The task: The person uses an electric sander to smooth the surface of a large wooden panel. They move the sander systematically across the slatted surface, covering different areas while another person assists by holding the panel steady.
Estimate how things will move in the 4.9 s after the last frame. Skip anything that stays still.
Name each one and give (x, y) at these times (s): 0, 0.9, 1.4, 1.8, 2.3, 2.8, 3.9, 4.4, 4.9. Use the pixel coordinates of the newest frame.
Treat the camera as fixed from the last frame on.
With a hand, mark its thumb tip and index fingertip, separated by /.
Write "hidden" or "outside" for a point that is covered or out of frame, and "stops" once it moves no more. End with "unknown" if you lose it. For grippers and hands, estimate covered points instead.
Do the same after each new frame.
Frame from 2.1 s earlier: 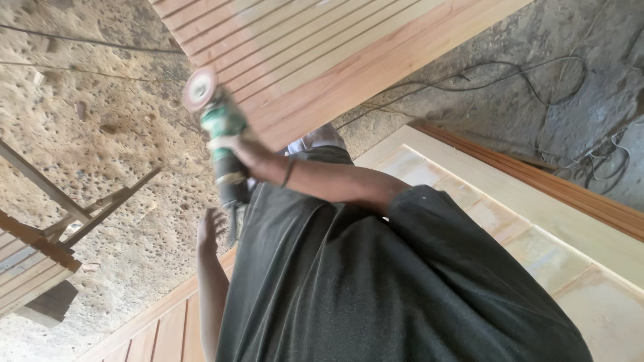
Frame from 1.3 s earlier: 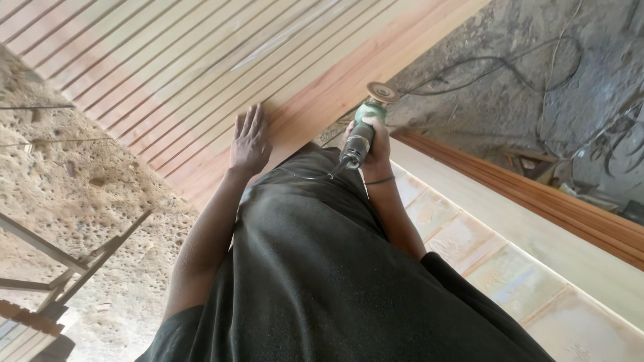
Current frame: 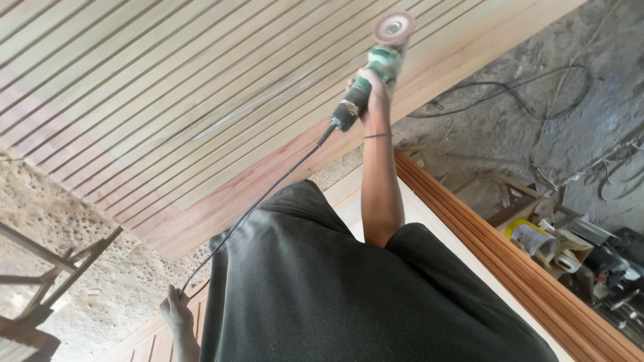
green and black electric sander: (372, 75) (378, 15) (387, 9) (384, 5) (321, 51) (261, 92) (77, 224) (52, 274) (187, 168)
black power cord: (252, 209) (252, 158) (257, 152) (253, 152) (221, 171) (192, 186) (105, 257) (121, 303) (166, 224)
left hand: (171, 279)/(184, 297) (192, 244)/(198, 262) (197, 237)/(200, 255) (191, 235)/(196, 253) (170, 262)/(177, 277) (149, 290)/(156, 302) (98, 328)/(107, 335) (112, 335)/(122, 343) (109, 293)/(121, 305)
right hand: (361, 68)/(370, 65) outside outside outside (314, 30)/(347, 44) (251, 79)/(297, 95) (54, 224)/(118, 216) (27, 283)/(49, 265) (170, 167)/(180, 159)

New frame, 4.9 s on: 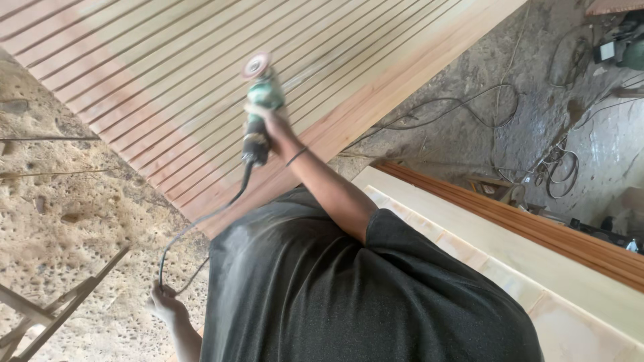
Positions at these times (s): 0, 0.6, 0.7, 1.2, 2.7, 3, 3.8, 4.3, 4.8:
green and black electric sander: (261, 111) (388, 15) (391, 11) (391, 0) (281, 69) (238, 95) (95, 202) (129, 186) (330, 37)
black power cord: (186, 229) (305, 120) (310, 110) (312, 95) (184, 174) (163, 196) (60, 296) (134, 295) (269, 173)
left hand: (152, 279)/(165, 292) (247, 185)/(254, 208) (258, 177)/(263, 200) (265, 155)/(269, 182) (155, 252)/(171, 274) (158, 271)/(170, 287) (137, 323)/(152, 325) (152, 312)/(166, 314) (232, 251)/(238, 267)
right hand: (248, 106)/(252, 105) (383, 6)/(385, 8) (387, 0)/(390, 1) outside (275, 54)/(309, 72) (231, 83)/(275, 101) (73, 200)/(117, 197) (114, 189)/(122, 182) (322, 32)/(320, 33)

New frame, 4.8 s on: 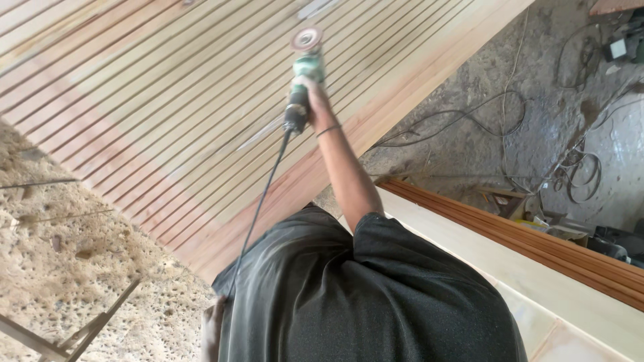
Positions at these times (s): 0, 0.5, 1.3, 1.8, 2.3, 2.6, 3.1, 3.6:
green and black electric sander: (304, 80) (382, 23) (381, 13) (359, 26) (306, 62) (270, 91) (209, 135) (143, 180)
black power cord: (258, 211) (300, 155) (298, 140) (272, 143) (216, 176) (184, 204) (144, 246) (101, 280)
left hand: (222, 293)/(228, 309) (254, 247)/(260, 261) (260, 235)/(260, 252) (244, 236)/(247, 253) (208, 272)/(208, 292) (178, 300)/(184, 317) (162, 326)/(163, 346) (149, 346)/outside
right hand: (296, 78)/(294, 78) (379, 10)/(379, 9) outside (355, 8)/(361, 14) (300, 46)/(327, 59) (262, 75)/(290, 84) (197, 122)/(235, 130) (130, 170)/(188, 180)

